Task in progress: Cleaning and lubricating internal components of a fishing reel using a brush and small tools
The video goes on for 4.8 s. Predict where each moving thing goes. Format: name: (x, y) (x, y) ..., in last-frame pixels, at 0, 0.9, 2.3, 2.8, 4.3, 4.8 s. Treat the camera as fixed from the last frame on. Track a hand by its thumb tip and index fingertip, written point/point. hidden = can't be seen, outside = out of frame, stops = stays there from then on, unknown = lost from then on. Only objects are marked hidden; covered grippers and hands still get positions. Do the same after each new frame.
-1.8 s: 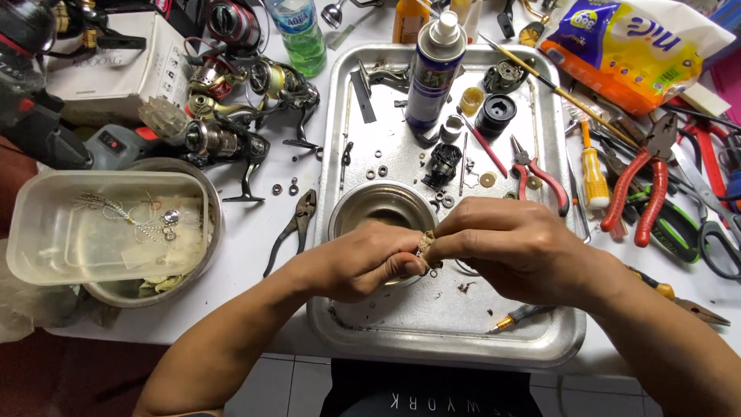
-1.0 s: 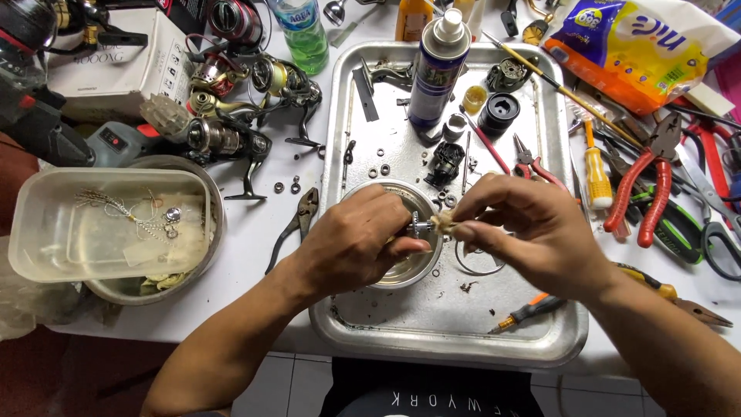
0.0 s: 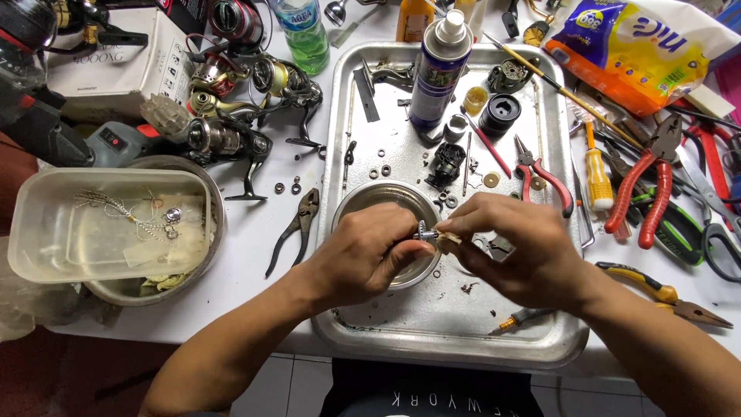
crumpled stained tissue wad: (448, 237) (437, 231) (454, 336) stops
small silver reel part: (425, 232) (427, 224) (454, 228) (472, 232) stops
small brass pinion tube: hidden hidden hidden (398, 259) (378, 233) (387, 235)
left hand: (426, 249)/(402, 254) (429, 241)/(410, 259) (416, 261)/(402, 236) (391, 250)/(370, 259) (374, 234)/(379, 226) (378, 244)/(395, 226)
right hand: (447, 248)/(443, 231) (441, 245)/(439, 234) (470, 243)/(474, 240) (485, 236)/(507, 240) (460, 218)/(463, 199) (515, 176)/(521, 166)

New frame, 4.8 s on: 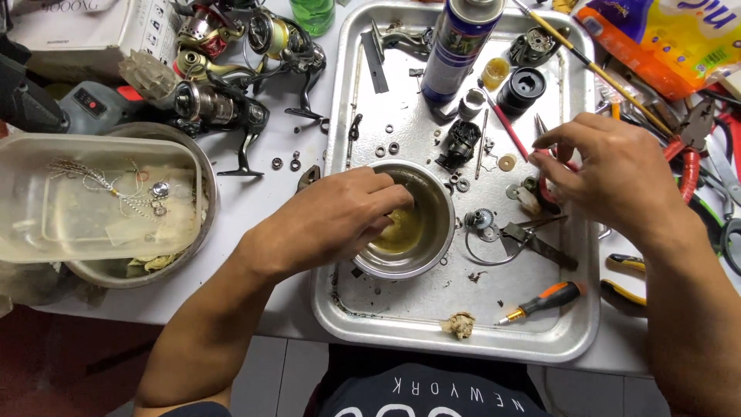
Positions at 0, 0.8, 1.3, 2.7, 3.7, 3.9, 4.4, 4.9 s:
small brass pinion tube: (396, 220) (417, 228) (414, 200) (404, 190) (427, 196) (431, 198) (444, 194) (443, 197)
dark sandpaper strip: (541, 246) hidden hidden (540, 244) (524, 196) (505, 188) (420, 195) (417, 195)
left hand: (384, 228)/(404, 210) (408, 227)/(431, 206) (416, 214)/(422, 191) (409, 206)/(402, 190) (419, 221)/(439, 173) (422, 224)/(443, 183) (428, 231)/(435, 199) (430, 230)/(435, 200)
right hand: (534, 160)/(540, 149) (460, 231)/(462, 215) (417, 215)/(421, 198) (547, 246)/(557, 235) (544, 225)/(538, 208) (529, 211)/(514, 195) (438, 215)/(444, 194) (435, 213)/(438, 191)

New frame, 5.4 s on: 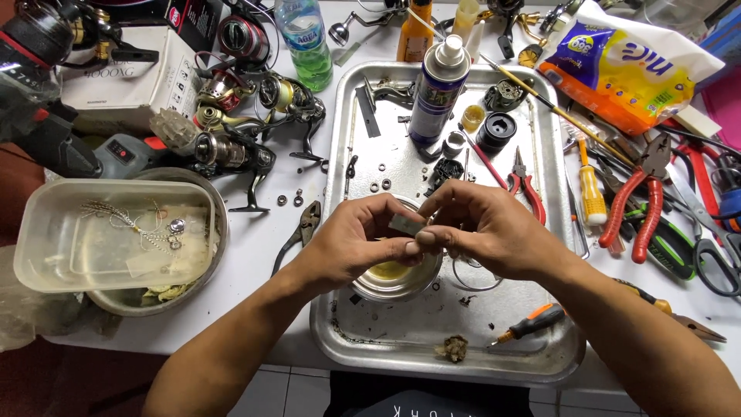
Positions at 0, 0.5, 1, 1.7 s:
dark sandpaper strip: (408, 225) (407, 220) (414, 200) (411, 203)
left hand: (419, 250)/(421, 228) (415, 249)/(404, 214) (426, 254)/(422, 228) (430, 251)/(428, 257)
right hand: (417, 239)/(415, 222) (420, 234)/(421, 228) (427, 218)/(425, 219) (426, 221)/(426, 222)

